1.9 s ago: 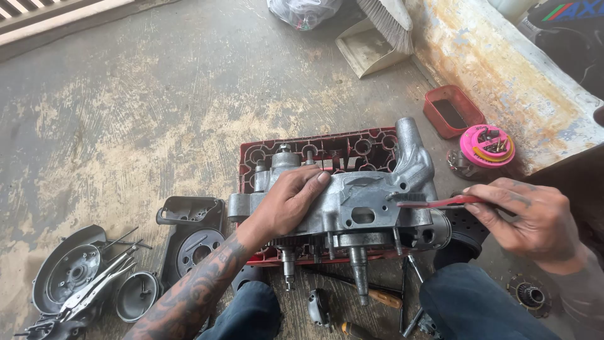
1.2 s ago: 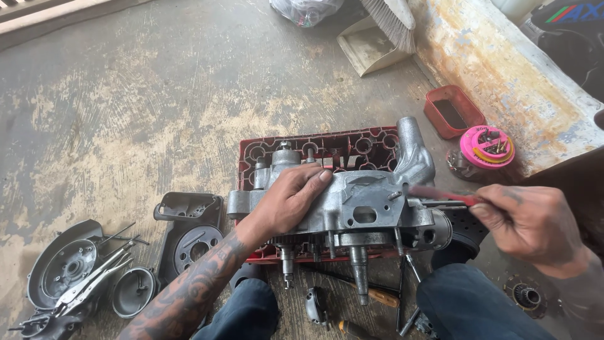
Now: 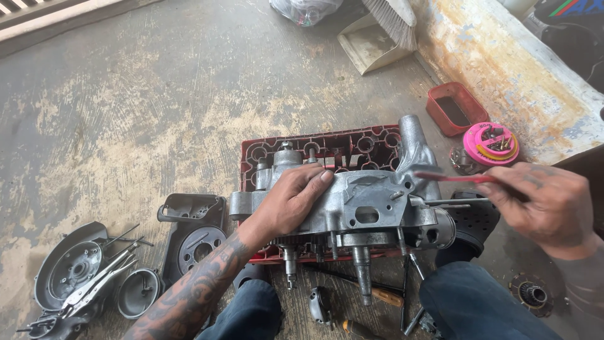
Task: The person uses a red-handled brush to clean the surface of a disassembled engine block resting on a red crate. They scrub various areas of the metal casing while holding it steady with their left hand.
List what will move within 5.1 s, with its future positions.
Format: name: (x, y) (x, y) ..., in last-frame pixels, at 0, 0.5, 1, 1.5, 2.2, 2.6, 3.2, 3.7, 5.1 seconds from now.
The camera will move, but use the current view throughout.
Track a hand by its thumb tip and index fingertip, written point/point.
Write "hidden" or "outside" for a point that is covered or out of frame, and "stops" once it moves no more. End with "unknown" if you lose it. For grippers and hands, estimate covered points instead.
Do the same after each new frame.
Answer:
red-handled wire brush: (458, 178) (477, 178) (453, 203) (449, 202) (425, 206) (437, 205) (437, 202) (442, 206) (432, 182)
right hand: (481, 184)/(489, 172) (499, 184)/(504, 177) (476, 201)/(485, 192) (473, 202)/(484, 196) (451, 210)/(463, 201) (464, 209)/(474, 198) (463, 205)/(475, 193) (468, 209)/(476, 195) (460, 201)/(452, 184)

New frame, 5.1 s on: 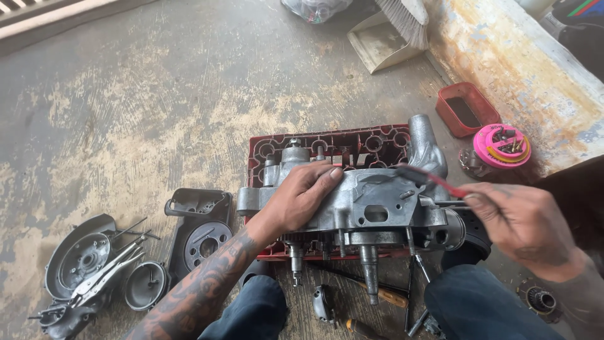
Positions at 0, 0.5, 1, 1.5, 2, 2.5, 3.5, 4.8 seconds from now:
red-handled wire brush: (442, 184) (440, 189) (443, 188) (442, 192) (438, 192) (447, 193) (450, 199) (460, 215)
right hand: (469, 204)/(462, 187) (472, 206)/(470, 195) (476, 204)/(475, 197) (472, 209)/(475, 203) (464, 205)/(468, 192) (475, 206)/(476, 198) (477, 214)/(480, 203) (490, 221)/(493, 203)

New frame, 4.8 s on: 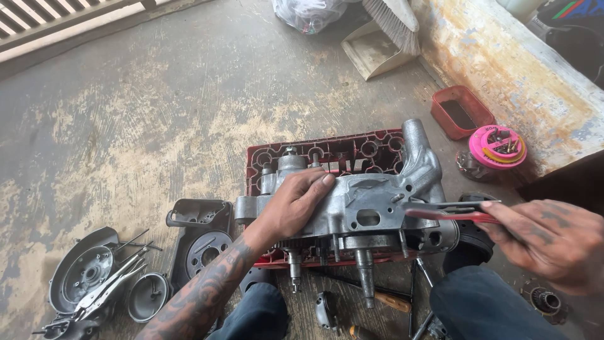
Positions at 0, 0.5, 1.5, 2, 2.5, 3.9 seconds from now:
red-handled wire brush: (453, 216) (455, 210) (428, 209) (423, 213) (434, 213) (436, 212)
right hand: (483, 222)/(484, 203) (480, 214)/(488, 197) (457, 217)/(464, 196) (453, 221)/(459, 199) (460, 218)/(469, 199) (462, 221)/(472, 200)

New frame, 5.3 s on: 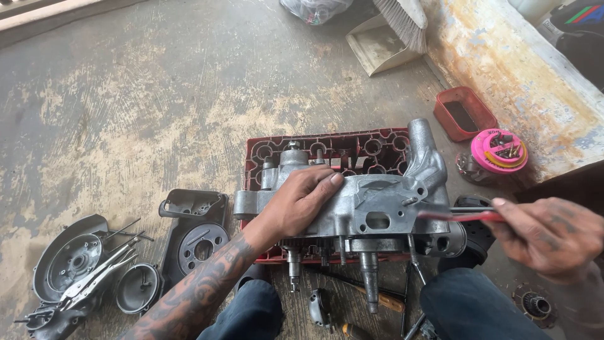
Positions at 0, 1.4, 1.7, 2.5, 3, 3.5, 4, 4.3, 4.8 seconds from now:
red-handled wire brush: (463, 217) (452, 219) (428, 216) (435, 219) (431, 218) (454, 221) (458, 220) (459, 219) (457, 212)
right hand: (484, 218)/(496, 199) (476, 226)/(488, 209) (452, 225)/(465, 205) (462, 226)/(471, 208) (460, 227)/(470, 209) (485, 229)/(493, 206) (486, 227)/(497, 207) (489, 224)/(497, 205) (489, 221)/(495, 201)

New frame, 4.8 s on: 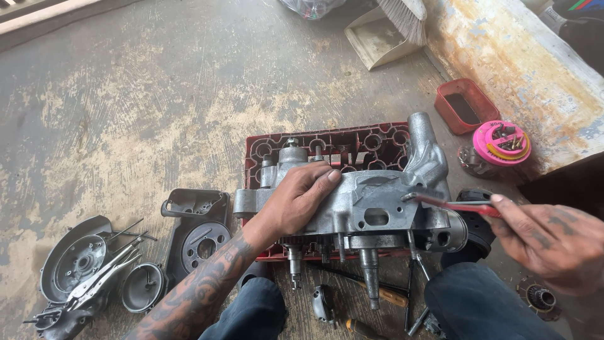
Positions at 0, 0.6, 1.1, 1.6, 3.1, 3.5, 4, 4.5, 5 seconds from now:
red-handled wire brush: (458, 207) (454, 215) (460, 210) (455, 215) (456, 213) (448, 215) (453, 215) stops

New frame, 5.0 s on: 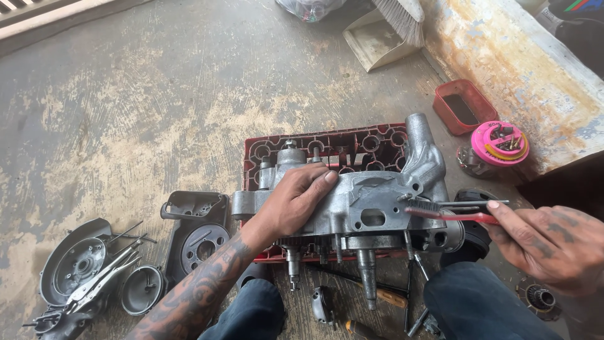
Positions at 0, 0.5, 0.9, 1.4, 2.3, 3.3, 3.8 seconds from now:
red-handled wire brush: (452, 216) (448, 216) (448, 214) (460, 209) (442, 216) (455, 190) (403, 185)
right hand: (486, 223)/(493, 202) (481, 222)/(488, 201) (479, 220)/(486, 198) (490, 214)/(496, 195) (469, 222)/(478, 203) (473, 203)/(482, 191) (439, 186)/(423, 167)

